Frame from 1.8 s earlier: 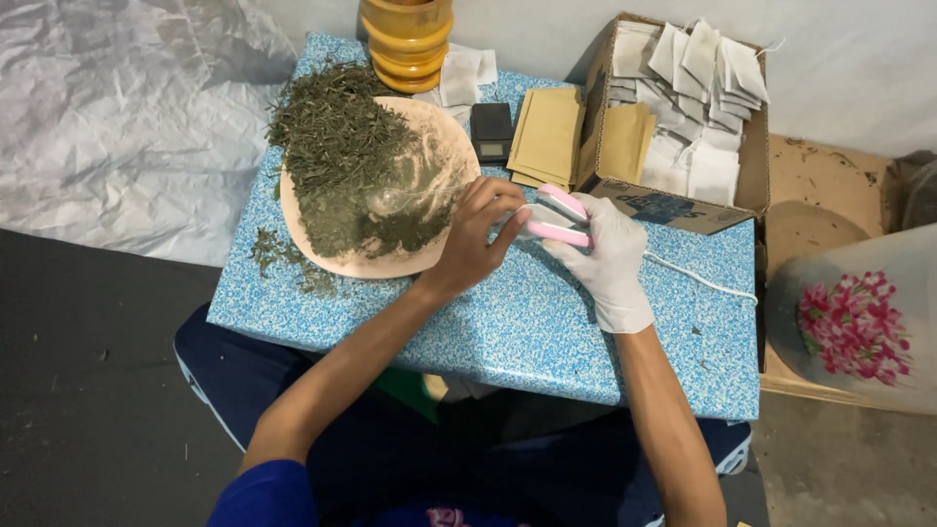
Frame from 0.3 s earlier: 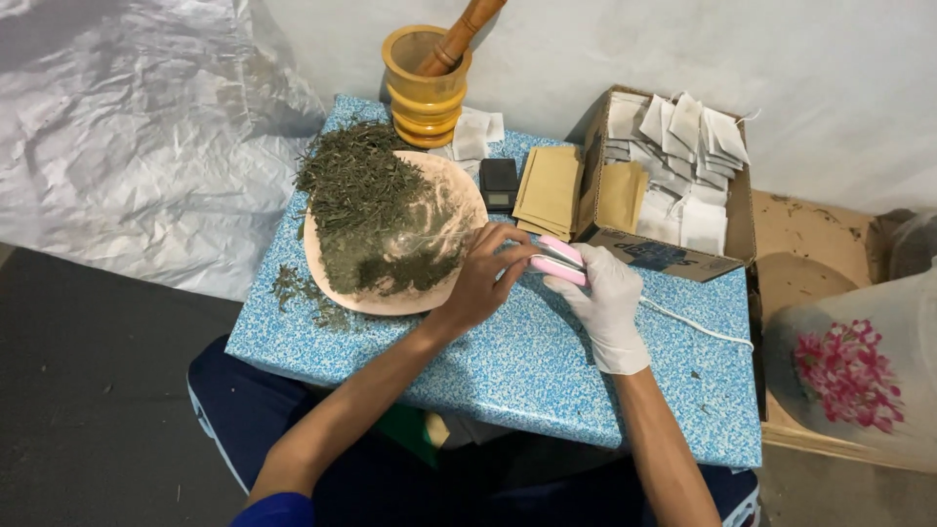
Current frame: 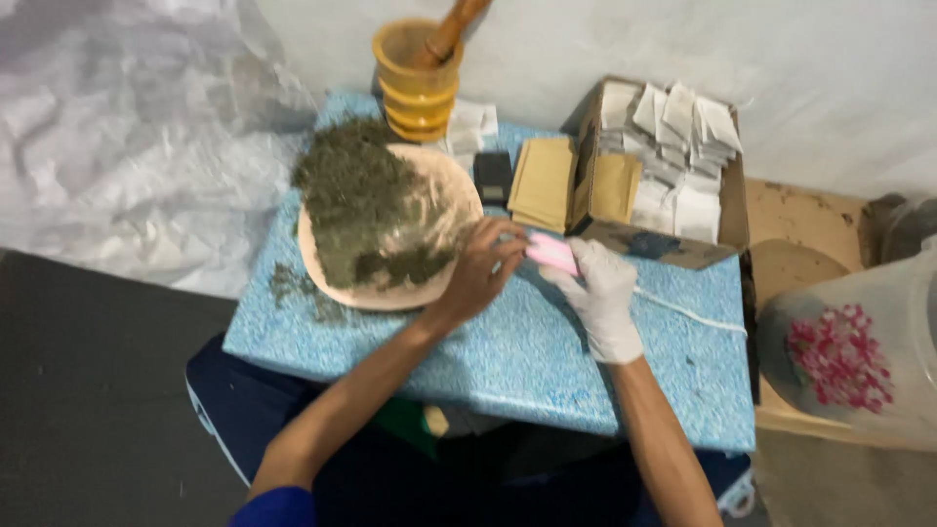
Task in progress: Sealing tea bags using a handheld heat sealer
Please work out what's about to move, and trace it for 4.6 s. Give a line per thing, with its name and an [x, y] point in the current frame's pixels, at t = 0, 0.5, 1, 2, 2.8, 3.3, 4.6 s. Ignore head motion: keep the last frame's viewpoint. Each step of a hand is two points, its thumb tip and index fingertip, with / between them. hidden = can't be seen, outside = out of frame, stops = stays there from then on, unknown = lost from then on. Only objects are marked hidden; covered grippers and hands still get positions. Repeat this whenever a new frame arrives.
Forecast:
left hand: [524, 252]/[534, 248] [532, 260]/[529, 255] [543, 273]/[546, 242] [547, 276]/[547, 256] [553, 286]/[554, 239] [541, 273]/[543, 246] [543, 261]/[525, 265]
right hand: [535, 275]/[566, 246] [536, 276]/[567, 249] [534, 281]/[559, 253] [555, 266]/[577, 269] [567, 267]/[579, 270] [570, 266]/[580, 271] [583, 263]/[594, 269]

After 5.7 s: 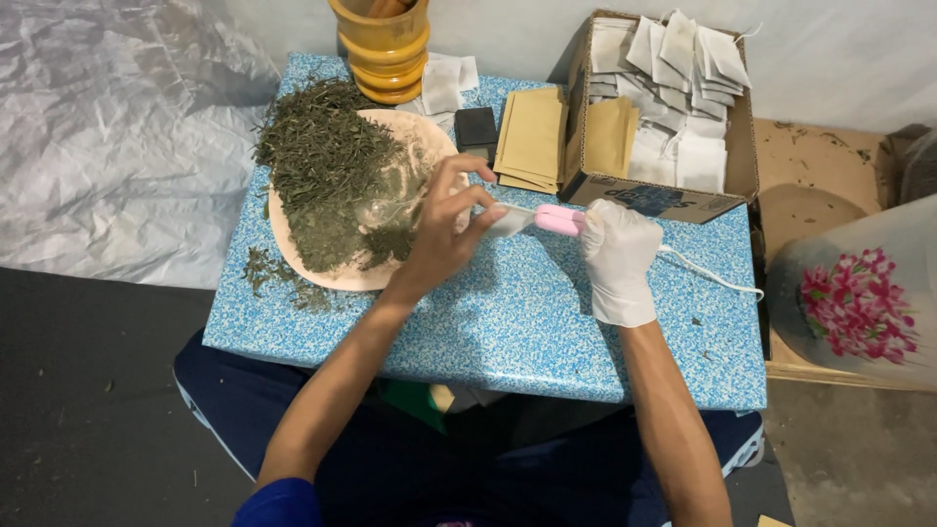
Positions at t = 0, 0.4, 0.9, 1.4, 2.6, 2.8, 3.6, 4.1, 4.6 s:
pink handheld heat sealer: [574, 222] [587, 215] [593, 203] [565, 223] [558, 228] [559, 227] [561, 225] [571, 221] [609, 204]
white tea bag: [508, 221] [498, 204] [511, 210] [522, 225] [524, 236] [524, 234] [515, 226] [506, 211] [503, 225]
left hand: [504, 210]/[493, 219] [481, 196]/[468, 209] [500, 201]/[498, 207] [508, 209]/[517, 216] [526, 225]/[524, 223] [525, 225]/[523, 224] [522, 219]/[516, 224] [502, 202]/[501, 208] [502, 213]/[502, 197]
right hand: [589, 219]/[595, 224] [609, 197]/[593, 232] [551, 222]/[594, 180] [528, 246]/[555, 211] [523, 246]/[556, 224] [524, 243]/[560, 224] [528, 240]/[560, 222] [540, 234]/[574, 222] [582, 212]/[606, 191]

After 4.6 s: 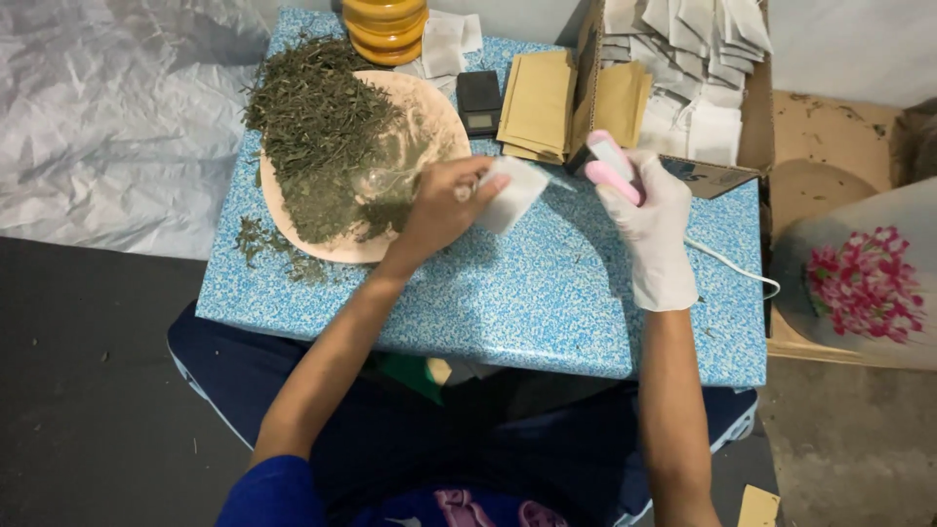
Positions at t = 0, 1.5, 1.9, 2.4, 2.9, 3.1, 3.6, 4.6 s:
pink handheld heat sealer: [619, 174] [592, 243] stops
white tea bag: [509, 195] [498, 240] stops
tan paper envelope: [537, 100] [537, 100] [537, 100] [548, 89] [555, 91] [558, 84] [553, 77] [542, 83]
left hand: [508, 182]/[508, 165] [534, 138]/[509, 110] [547, 143]/[519, 106] [556, 139]/[534, 98] [544, 129]/[545, 105] [534, 119]/[538, 97] [516, 105]/[521, 87] [516, 93]/[512, 71]
right hand: [590, 182]/[616, 161] [506, 169]/[549, 99] [519, 150]/[562, 91] [526, 144]/[564, 87] [519, 153]/[556, 91] [513, 162]/[555, 94] [503, 157]/[528, 122] [492, 167]/[535, 118]

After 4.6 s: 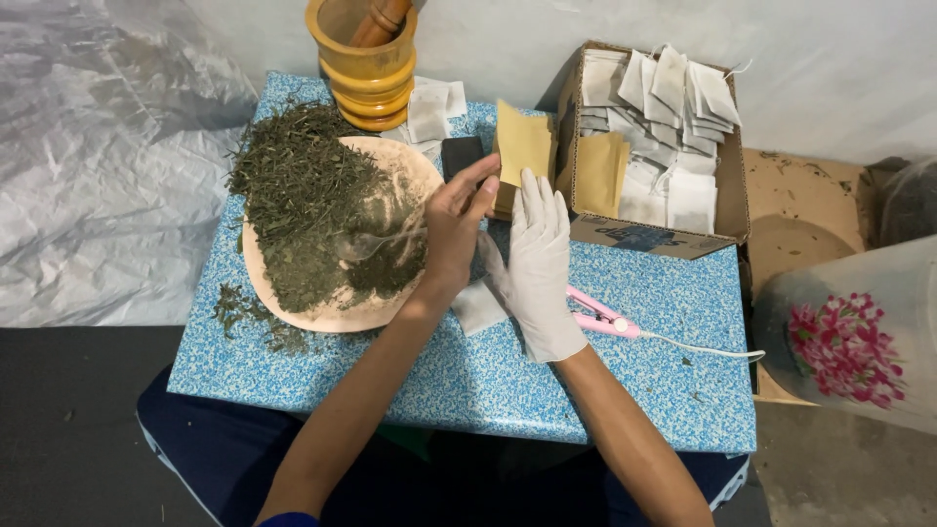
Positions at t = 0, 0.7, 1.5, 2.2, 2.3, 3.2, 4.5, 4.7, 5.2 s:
tan paper envelope: [524, 148] [519, 154] [545, 185] [520, 221] [510, 224] [491, 282] [539, 257] [527, 260] [499, 252]
left hand: [497, 174]/[493, 151] [501, 178]/[502, 163] [491, 183]/[479, 155] [488, 203]/[482, 175] [478, 208]/[476, 182] [535, 324]/[533, 239] [502, 280]/[494, 231] [492, 266]/[489, 255] [509, 285]/[497, 283]
right hand: [476, 237]/[517, 191] [489, 229]/[530, 181] [581, 205]/[576, 192] [568, 247]/[586, 234] [552, 264]/[566, 251] [534, 273]/[529, 284] [586, 251]/[580, 262] [565, 255]/[562, 267] [497, 297]/[513, 273]

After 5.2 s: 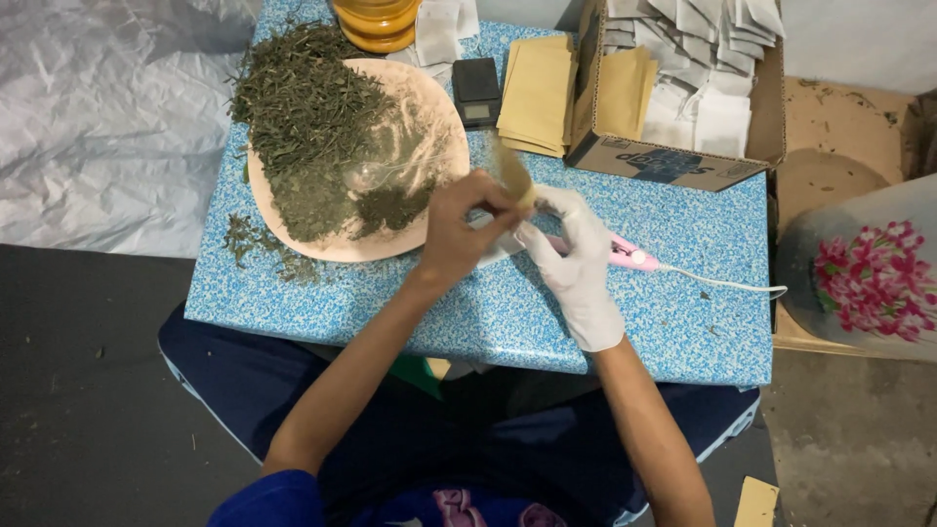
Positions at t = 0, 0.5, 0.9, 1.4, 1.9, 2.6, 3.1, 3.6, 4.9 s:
tan paper envelope: [514, 176] [493, 177] [495, 180] [489, 182] [480, 195] [513, 203] [507, 206] [511, 212] [516, 221]
left hand: [524, 210]/[511, 209] [542, 233]/[520, 220] [541, 232]/[521, 214] [534, 226]/[517, 218] [528, 222]/[517, 219] [536, 231]/[547, 164] [526, 221]/[532, 169] [542, 224]/[544, 173] [557, 264]/[550, 178]
right hand: [512, 223]/[529, 197] [536, 220]/[527, 226] [541, 218]/[539, 240] [524, 212]/[517, 202] [531, 211]/[536, 218] [559, 213]/[557, 211] [538, 214]/[545, 215] [523, 229]/[523, 228] [524, 231]/[514, 239]

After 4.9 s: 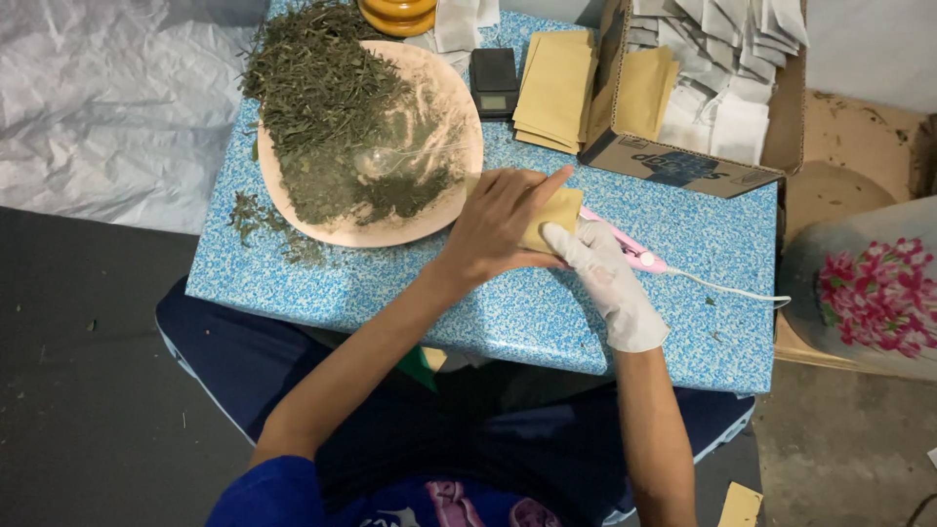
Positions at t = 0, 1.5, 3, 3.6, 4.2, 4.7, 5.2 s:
white tea bag: [515, 235] [515, 235] [578, 179] [582, 178] [572, 183] [561, 182] [556, 193]
tan paper envelope: [530, 214] [502, 189] [504, 187] [512, 185] [508, 183] stops
left hand: [568, 260]/[568, 172] [554, 217]/[516, 153] [558, 224]/[517, 155] [557, 224]/[527, 146] [553, 224]/[519, 139] [550, 212]/[518, 136] [550, 211]/[524, 145]
right hand: [537, 224]/[527, 233] [543, 226]/[548, 221] [610, 152]/[602, 140] [622, 143]/[614, 142] [608, 150]/[598, 149] [560, 181]/[568, 181] [622, 171]/[555, 220]

